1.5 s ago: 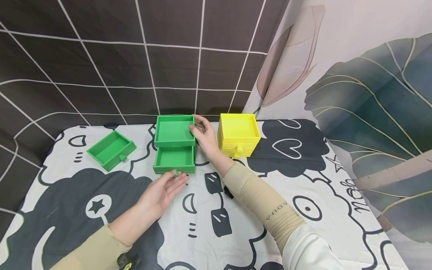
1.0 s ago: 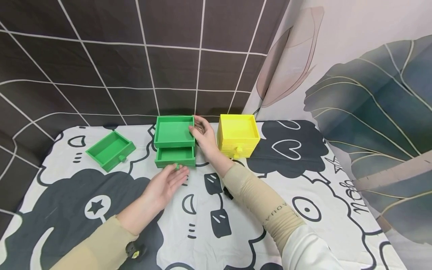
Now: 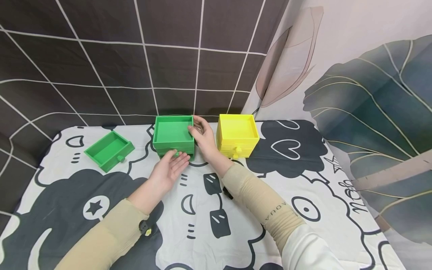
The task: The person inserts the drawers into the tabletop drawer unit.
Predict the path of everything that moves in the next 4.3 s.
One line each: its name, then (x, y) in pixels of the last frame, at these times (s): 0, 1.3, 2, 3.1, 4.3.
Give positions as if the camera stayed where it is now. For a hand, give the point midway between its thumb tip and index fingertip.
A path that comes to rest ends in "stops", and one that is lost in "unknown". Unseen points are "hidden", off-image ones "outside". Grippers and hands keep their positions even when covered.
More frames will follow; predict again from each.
left hand: (180, 152) (167, 164) (147, 165) (119, 158) (115, 161)

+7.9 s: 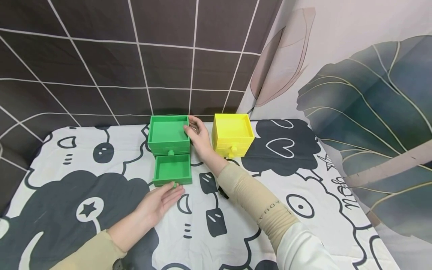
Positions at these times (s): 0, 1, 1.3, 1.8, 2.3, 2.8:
green drawer with knob: (173, 170) (171, 166) (172, 164) (172, 160) (172, 157) (172, 156)
left hand: (178, 184) (177, 177) (178, 173) (177, 167) (177, 160) (177, 158)

